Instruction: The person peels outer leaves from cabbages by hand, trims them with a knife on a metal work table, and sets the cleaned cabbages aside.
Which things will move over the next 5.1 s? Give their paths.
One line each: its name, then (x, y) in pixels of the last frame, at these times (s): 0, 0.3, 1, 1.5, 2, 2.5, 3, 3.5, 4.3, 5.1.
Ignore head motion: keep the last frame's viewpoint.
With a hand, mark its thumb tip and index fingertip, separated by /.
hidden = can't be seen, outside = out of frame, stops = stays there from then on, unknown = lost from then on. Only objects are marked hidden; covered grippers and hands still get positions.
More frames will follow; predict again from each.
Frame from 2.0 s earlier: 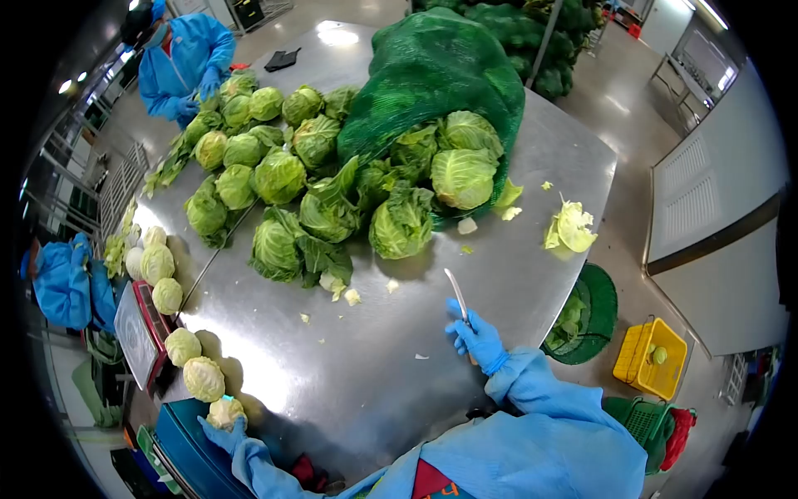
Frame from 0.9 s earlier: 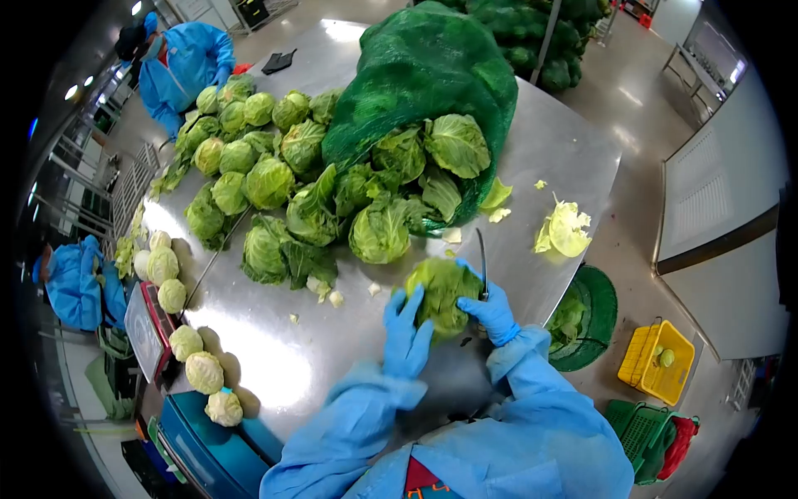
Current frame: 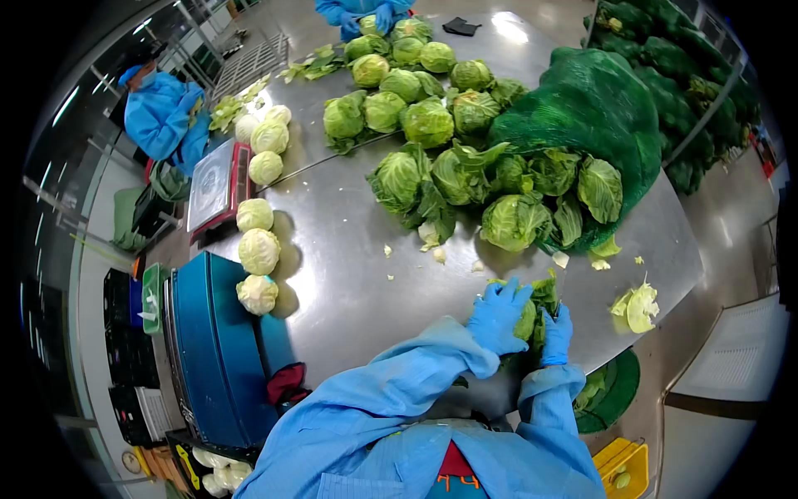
small knife: (556, 297) (540, 311) (498, 345) (493, 314) (489, 299) (486, 282) (481, 265) hidden hidden hidden
green cabbage: (521, 316) (493, 330) (480, 328) (484, 330) (448, 327) (447, 332) (457, 329) (439, 330) (470, 337) (482, 339)
dark green outer leaves: (544, 299) (528, 292) (552, 308) (552, 308) (552, 308) (552, 308) (555, 297) (583, 388) hidden hidden
green cabbage leaf: hidden hidden hidden hidden hidden (493, 352) (502, 270) (617, 363) hidden hidden
left hand: (522, 345)/(525, 287) (483, 359)/(501, 310) (490, 356)/(480, 301) (497, 357)/(489, 305) (452, 349)/(426, 299) (443, 357)/(445, 303) (479, 351)/(462, 310) (455, 353)/(416, 312) (483, 366)/(456, 310) (492, 370)/(471, 307)
right hand: (541, 308)/(548, 302) (534, 293)/(545, 292) (496, 355)/(499, 352) (495, 343)/(498, 341) (454, 359)/(481, 317) (499, 350)/(498, 331) (505, 278)/(490, 266) (604, 383)/(610, 363) (495, 349)/(500, 330) (521, 312)/(519, 307)

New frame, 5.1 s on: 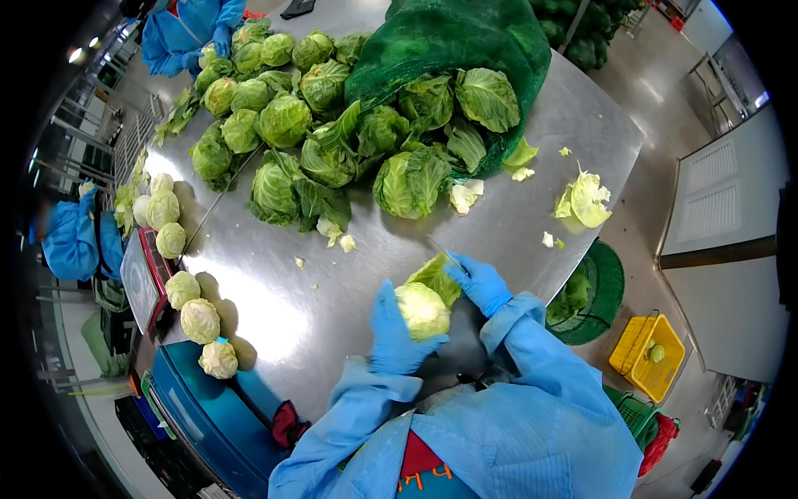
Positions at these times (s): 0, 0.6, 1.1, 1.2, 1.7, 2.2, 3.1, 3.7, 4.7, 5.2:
green cabbage: (419, 312) (401, 306) (425, 293) (425, 292) (420, 305) (409, 295) (421, 295) (393, 319) (421, 302) (417, 285)
round light green cabbage leaf: (436, 276) (552, 249) (552, 249) (552, 249) (552, 249) (552, 249) (552, 249) (552, 249) hidden hidden
light green cabbage leaf: hidden hidden hidden hidden (454, 275) (517, 248) (517, 248) (517, 248) hidden hidden
left hand: (444, 337)/(389, 287) (410, 344)/(385, 281) (447, 321)/(404, 268) (448, 317)/(403, 268) (433, 335)/(393, 281) (427, 315)/(378, 274) (441, 322)/(390, 274) (404, 355)/(365, 297) (440, 328)/(392, 283) (436, 306)/(386, 267)
right hand: (450, 265)/(449, 258) (483, 304)/(484, 271) (439, 302)/(453, 269) (438, 298)/(453, 266) (470, 265)/(468, 269) (480, 290)/(490, 252) (443, 258)/(443, 249) (402, 317)/(401, 282) (469, 306)/(475, 308) (444, 308)/(464, 307)

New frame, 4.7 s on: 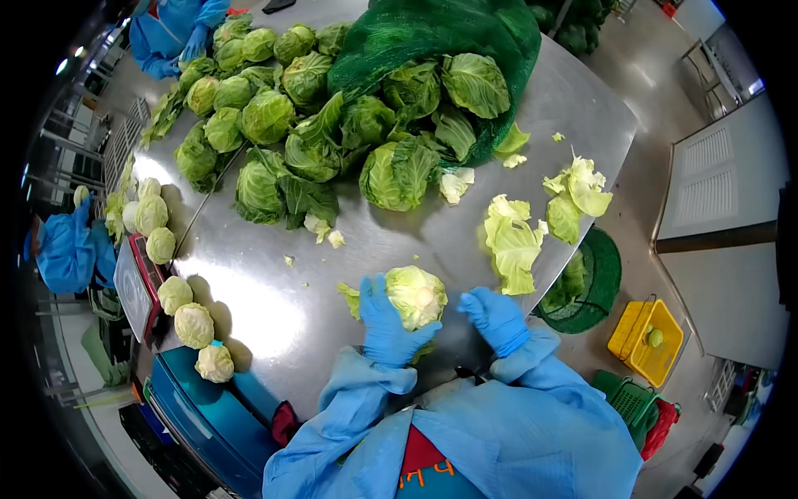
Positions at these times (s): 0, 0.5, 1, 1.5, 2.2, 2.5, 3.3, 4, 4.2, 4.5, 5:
small knife: hidden (423, 286) (425, 280) (409, 296) (416, 255) hidden hidden (414, 293) (415, 281) (421, 262) (429, 242)
green cabbage: (413, 298) (408, 280) (402, 295) (399, 292) (403, 284) (407, 295) (391, 316) (403, 289) (408, 288) (414, 283) (406, 294)
left hand: (434, 323)/(382, 279) (428, 301)/(376, 263) (422, 321)/(367, 277) (418, 318)/(367, 271) (423, 308)/(370, 266) (424, 327)/(378, 273) (399, 348)/(355, 280) (430, 315)/(369, 267) (435, 310)/(377, 264) (445, 302)/(385, 258) (429, 323)/(373, 273)
right hand: (462, 301)/(469, 302) (436, 303)/(457, 301) (442, 291)/(452, 300) (427, 306)/(441, 301) (417, 284)/(434, 267) (419, 256)/(435, 231) (428, 287)/(431, 255) (425, 312)/(440, 313) (427, 298)/(443, 305) (434, 279)/(455, 290) (427, 265)/(427, 250)

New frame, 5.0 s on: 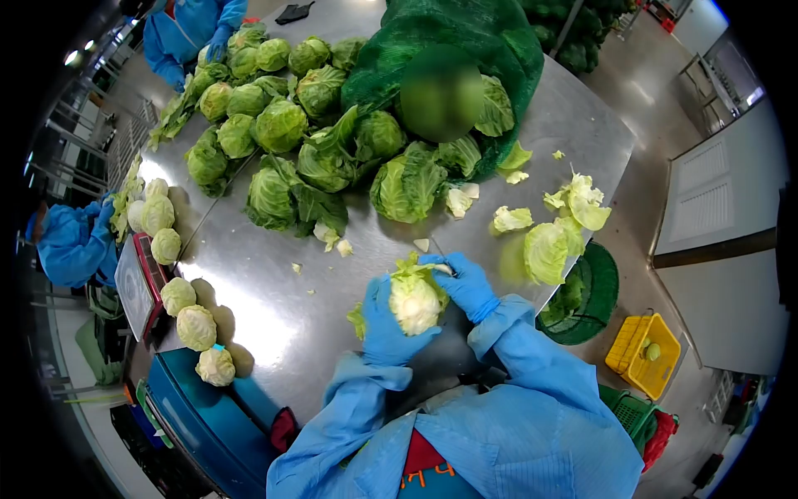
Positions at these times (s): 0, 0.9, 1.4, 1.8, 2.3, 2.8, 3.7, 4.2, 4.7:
small knife: (436, 252) (426, 307) (421, 286) (430, 255) (414, 274) (400, 290) (411, 294) (416, 296) (414, 301)
green cabbage: (414, 301) (415, 305) (415, 299) (418, 296) (388, 326) (392, 332) (400, 304) (403, 288) (412, 293)
left hand: (435, 330)/(383, 279) (436, 327)/(390, 284) (440, 317)/(394, 277) (443, 321)/(397, 279) (392, 365)/(358, 311) (398, 346)/(369, 312) (415, 329)/(366, 289) (423, 311)/(373, 266) (431, 316)/(383, 266)
right hand: (434, 274)/(433, 260) (441, 323)/(452, 324) (433, 303)/(451, 311) (431, 283)/(436, 259) (458, 259)/(462, 250) (413, 317)/(409, 298) (469, 303)/(465, 301) (429, 310)/(448, 308) (431, 245)/(445, 261)

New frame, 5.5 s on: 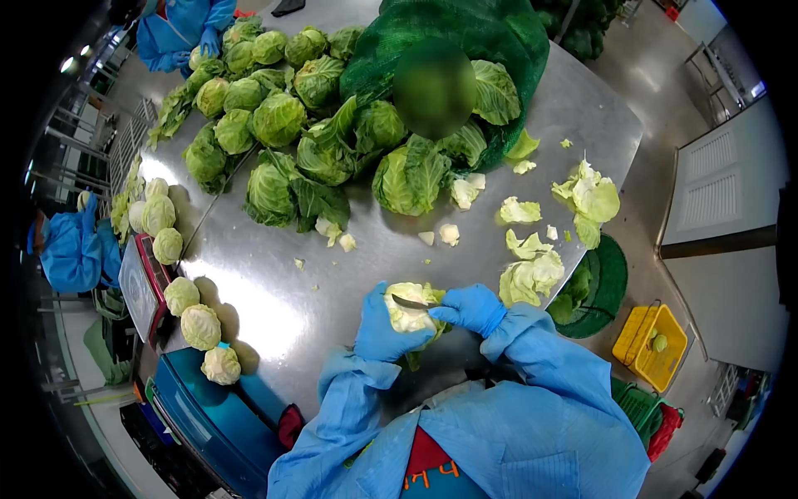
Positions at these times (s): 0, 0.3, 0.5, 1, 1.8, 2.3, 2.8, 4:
small knife: (416, 304) (405, 293) (417, 292) (423, 280) (397, 283) (378, 284) hidden (422, 269)
green cabbage: (410, 308) (407, 306) (413, 306) (417, 309) (373, 346) (384, 325) (397, 318) (405, 319)
pale cabbage leaf: hidden hidden hidden hidden (457, 275) (480, 274) (480, 274) hidden
left hand: (425, 333)/(381, 286) (428, 326)/(391, 284) (426, 324)/(390, 283) (434, 334)/(388, 287) (384, 382)/(361, 318) (385, 356)/(357, 302) (407, 347)/(379, 291) (417, 344)/(387, 288)
right hand: (429, 315)/(447, 313) (417, 303)/(439, 307) (428, 302)/(440, 311) (430, 299)/(444, 302) (491, 264)/(498, 260) (386, 319)/(382, 284) (488, 275)/(495, 270) (419, 301)/(414, 284)

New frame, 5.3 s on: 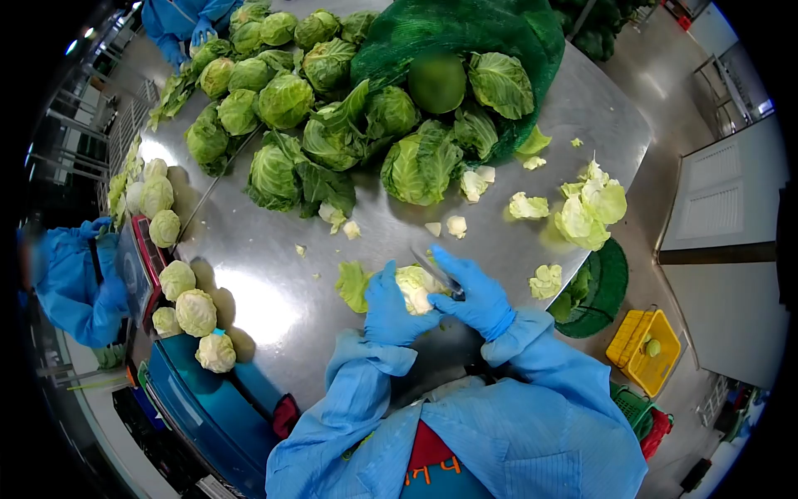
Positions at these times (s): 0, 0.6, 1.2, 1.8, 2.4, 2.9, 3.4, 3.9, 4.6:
small knife: (436, 272) (473, 244) (410, 285) (421, 282) (434, 279) (479, 309) (564, 227) (445, 326) (353, 274)
green cabbage: (415, 291) (398, 313) (397, 315) (382, 324) (378, 329) (422, 345) (472, 371) (428, 401) (339, 374)
left hand: (435, 312)/(390, 265) (406, 343)/(386, 284) (416, 338)/(366, 293) (389, 348)/(362, 296) (363, 335)/(372, 288) (419, 350)/(414, 298) (422, 381)/(459, 328) (382, 413)/(424, 348) (349, 395)/(328, 345)
right hand: (433, 296)/(438, 266) (464, 256)/(471, 240) (416, 312)/(411, 287) (420, 315)/(428, 281) (415, 312)/(411, 285) (468, 355)/(469, 323) (550, 256)/(552, 247) (451, 361)/(430, 336) (347, 300)/(343, 283)

